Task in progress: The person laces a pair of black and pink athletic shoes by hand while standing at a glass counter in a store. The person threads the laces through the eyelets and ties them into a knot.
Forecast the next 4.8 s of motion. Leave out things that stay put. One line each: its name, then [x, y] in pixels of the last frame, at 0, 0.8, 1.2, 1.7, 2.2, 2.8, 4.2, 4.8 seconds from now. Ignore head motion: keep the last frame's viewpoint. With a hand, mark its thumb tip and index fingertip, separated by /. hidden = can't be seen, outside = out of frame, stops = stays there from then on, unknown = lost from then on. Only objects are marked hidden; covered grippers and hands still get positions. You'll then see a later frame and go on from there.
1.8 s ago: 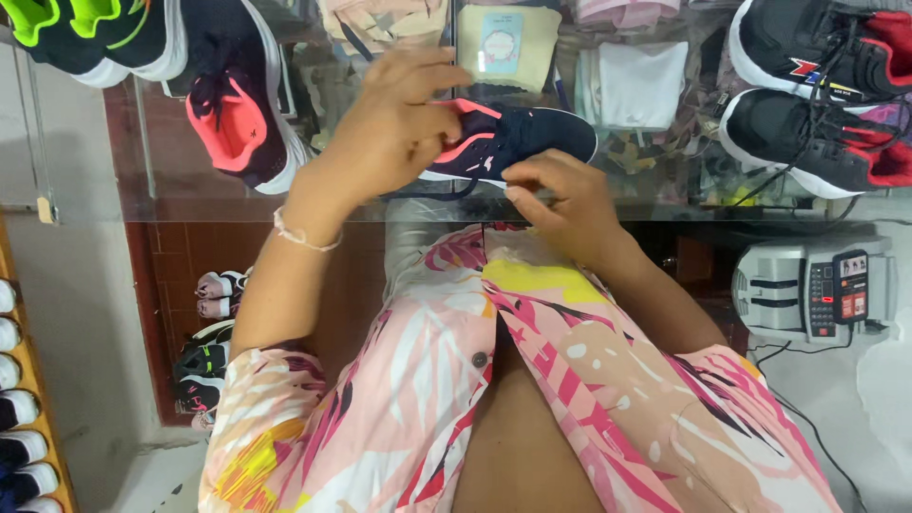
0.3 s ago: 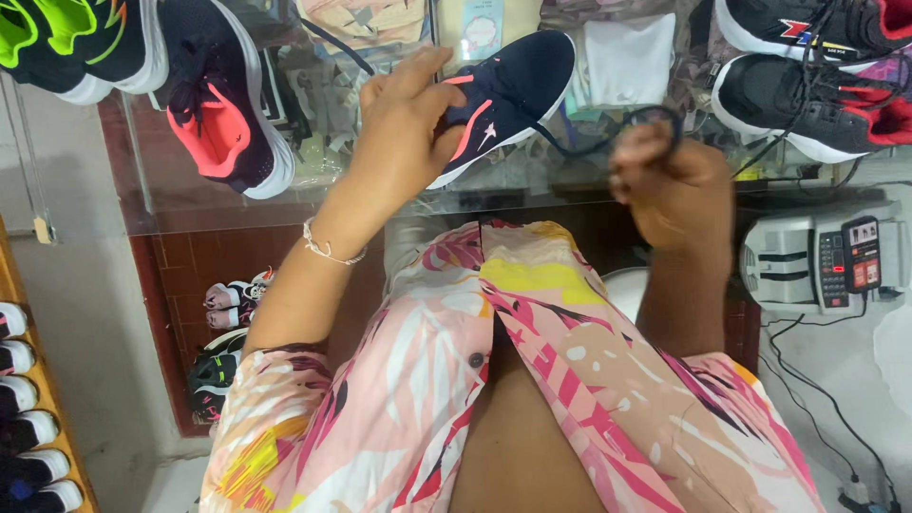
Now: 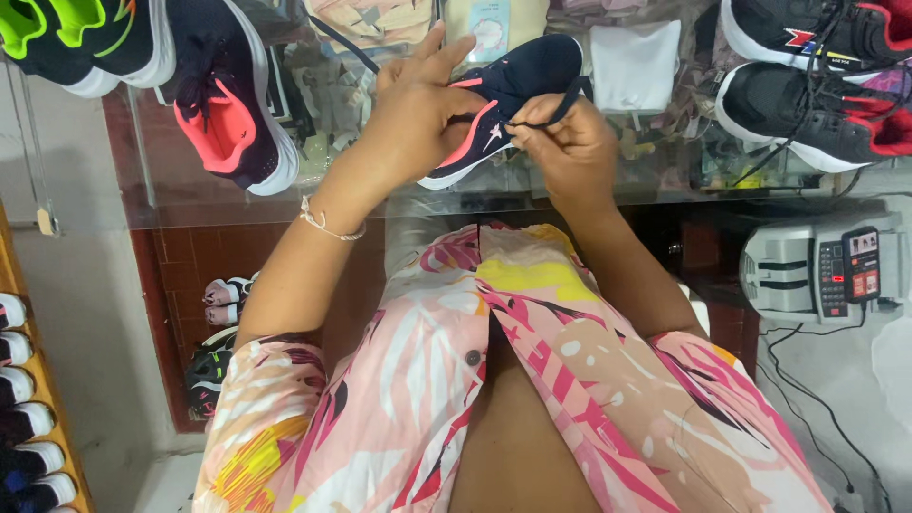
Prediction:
black and pink athletic shoe: [502, 94] [498, 88] [507, 100] [503, 96] [492, 97] [481, 100] [515, 83] [511, 92]
black shoelace: [561, 108] [532, 103] [566, 168] [566, 148] [541, 97] [510, 99] [474, 168] [462, 168]
left hand: [462, 124]/[487, 115] [464, 112]/[461, 132] [470, 110]/[486, 111] [461, 117]/[478, 95] [444, 106]/[440, 88] [456, 63]/[443, 64] [428, 112]/[447, 102] [414, 104]/[440, 82]
right hand: [517, 131]/[534, 120] [505, 127]/[511, 122] [616, 170]/[590, 187] [659, 204]/[660, 161] [540, 94]/[537, 83] [515, 102]/[511, 93] [564, 87]/[589, 22] [564, 105]/[605, 37]

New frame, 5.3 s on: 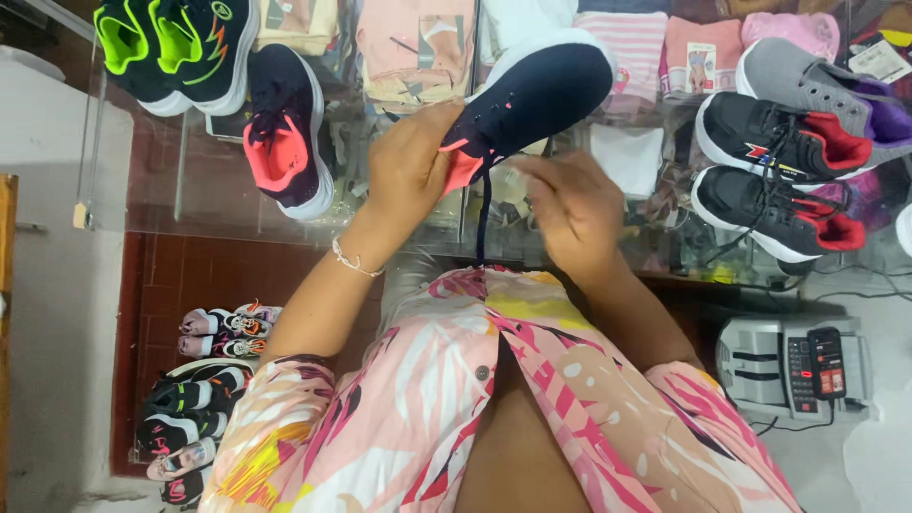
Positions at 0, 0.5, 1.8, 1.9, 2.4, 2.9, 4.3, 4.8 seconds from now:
black and pink athletic shoe: [519, 105] [512, 94] [505, 136] [508, 139] [503, 155] [475, 118] [454, 137] [448, 142]
black shoelace: [484, 197] [477, 202] [484, 218] [485, 235] [489, 229] [562, 190] [484, 130] [471, 124]
left hand: [454, 130]/[466, 106] [479, 155]/[483, 136] [490, 182]/[488, 181] [489, 184]/[487, 179] [483, 195]/[484, 192] [426, 139]/[440, 135] [432, 142]/[459, 127] [428, 138]/[435, 152]
right hand: [530, 178]/[514, 152] [502, 143]/[483, 144] [496, 183]/[494, 190] [494, 186]/[494, 189] [500, 199]/[499, 201] [650, 249]/[627, 256] [474, 134]/[482, 126] [458, 135]/[470, 136]

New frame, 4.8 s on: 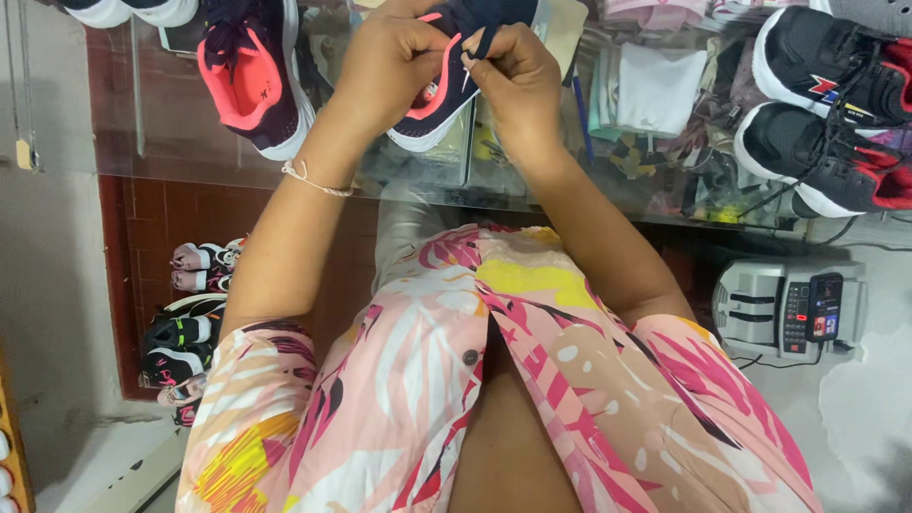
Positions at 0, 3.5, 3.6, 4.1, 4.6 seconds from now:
black and pink athletic shoe: [453, 68] [495, 108] [494, 138] [487, 154] [487, 155]
black shoelace: [483, 44] [624, 44] [625, 51] [555, 103] [545, 105]
left hand: [429, 63]/[437, 81] [449, 60]/[466, 50] [451, 92]/[463, 80] [453, 116]/[453, 109] [449, 107]/[451, 111]
right hand: [466, 59]/[481, 62] outside outside [493, 87]/[496, 77] [480, 95]/[480, 88]

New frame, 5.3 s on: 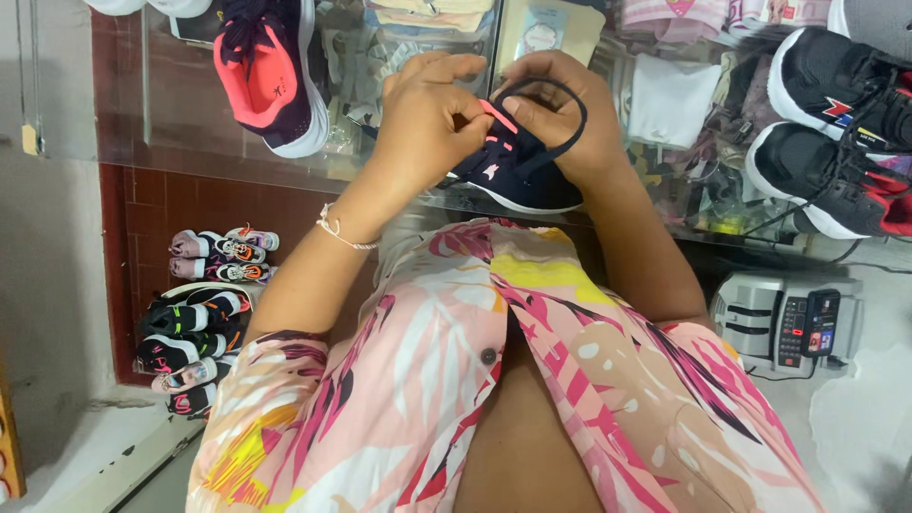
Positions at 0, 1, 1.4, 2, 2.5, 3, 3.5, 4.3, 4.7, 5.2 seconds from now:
black and pink athletic shoe: [510, 160] [515, 129] [530, 120] [537, 120] [533, 122] [527, 124] [526, 129] [530, 129] [530, 142] [532, 132]
black shoelace: [570, 100] [503, 165] [523, 139] [538, 153] [569, 189] [560, 152] [579, 153] [503, 148] [550, 195] [616, 198]
left hand: [481, 124]/[476, 136] [488, 122]/[495, 124] [483, 127]/[481, 133] [488, 133]/[482, 126] [485, 134]/[486, 129] [476, 137]/[498, 133] [481, 137]/[494, 145] [468, 145]/[494, 141] [451, 138]/[504, 138] [448, 139]/[498, 128]
right hand: [507, 103]/[510, 76] [524, 149]/[536, 141] [528, 160]/[536, 156] [547, 187]/[524, 181] [607, 222]/[606, 219] [535, 165]/[543, 169] [557, 199]/[564, 199] [504, 176]/[516, 178] [588, 263]/[569, 257] [672, 247]/[673, 237]

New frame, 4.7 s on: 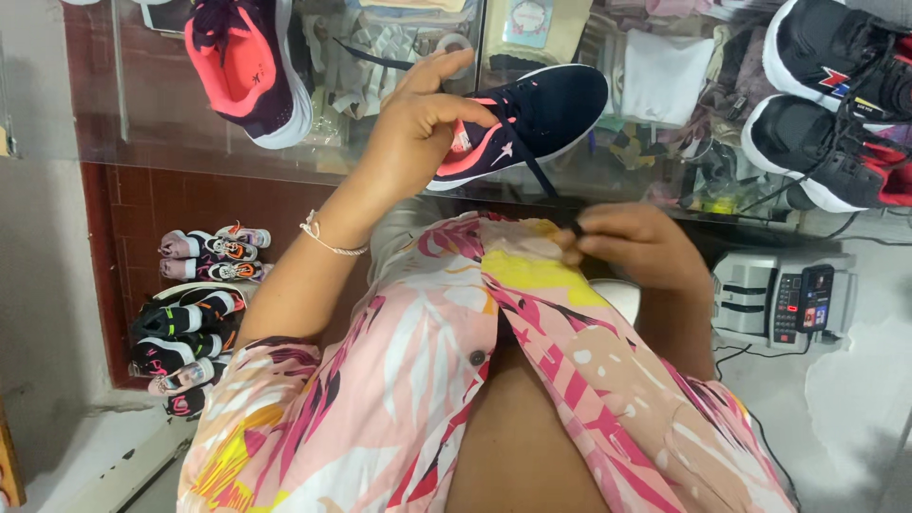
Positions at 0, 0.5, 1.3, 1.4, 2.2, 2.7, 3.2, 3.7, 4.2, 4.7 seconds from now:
black and pink athletic shoe: [519, 123] [521, 112] [507, 104] [509, 104] [520, 106] [498, 86] [484, 151] stops
black shoelace: [542, 177] [609, 177] [523, 118] [521, 118] [547, 156] [397, 28] [515, 53] [584, 111] [575, 125] [489, 56]
left hand: [438, 121]/[492, 119] [434, 123]/[486, 109] [461, 127]/[485, 120] [466, 128]/[486, 126] [471, 128]/[486, 122] outside/[310, 11] [456, 12]/[482, 19] [490, 36]/[467, 49] [435, 40]/[433, 49] [457, 96]/[446, 103]
right hand: [582, 246]/[563, 241] [668, 225]/[668, 215] [494, 135]/[500, 135] [493, 135]/[497, 133] [595, 177]/[579, 150] [521, 161]/[556, 68] [507, 136]/[535, 39] [548, 99]/[526, 86] [550, 108]/[519, 99] outside

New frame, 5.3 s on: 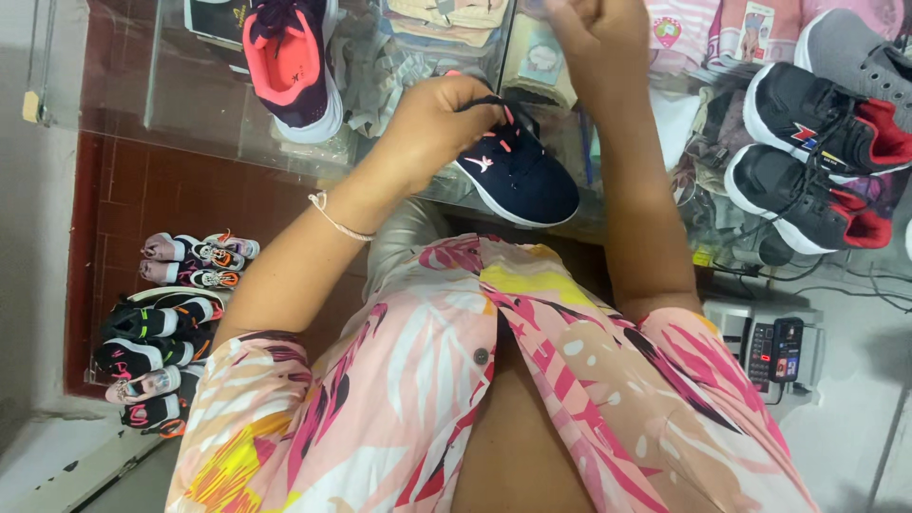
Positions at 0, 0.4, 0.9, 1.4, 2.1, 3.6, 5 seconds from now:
black and pink athletic shoe: [510, 162] [510, 162] [510, 162] [510, 162] [510, 162] [543, 93] [485, 130]
black shoelace: [496, 105] [514, 104] [499, 128] [484, 117] [495, 131] [511, 176] [471, 191]
left hand: [500, 110]/[494, 123] [490, 109]/[494, 122] [485, 133]/[500, 126] [487, 130]/[483, 164] [487, 139]/[496, 139] [490, 139]/[502, 17] [449, 154]/[481, 117]
right hand: [548, 7]/[574, 29] [529, 117]/[532, 99] [520, 174]/[501, 175] [513, 127]/[511, 82] [501, 145]/[511, 129] [610, 168]/[603, 79] [536, 171]/[520, 80]

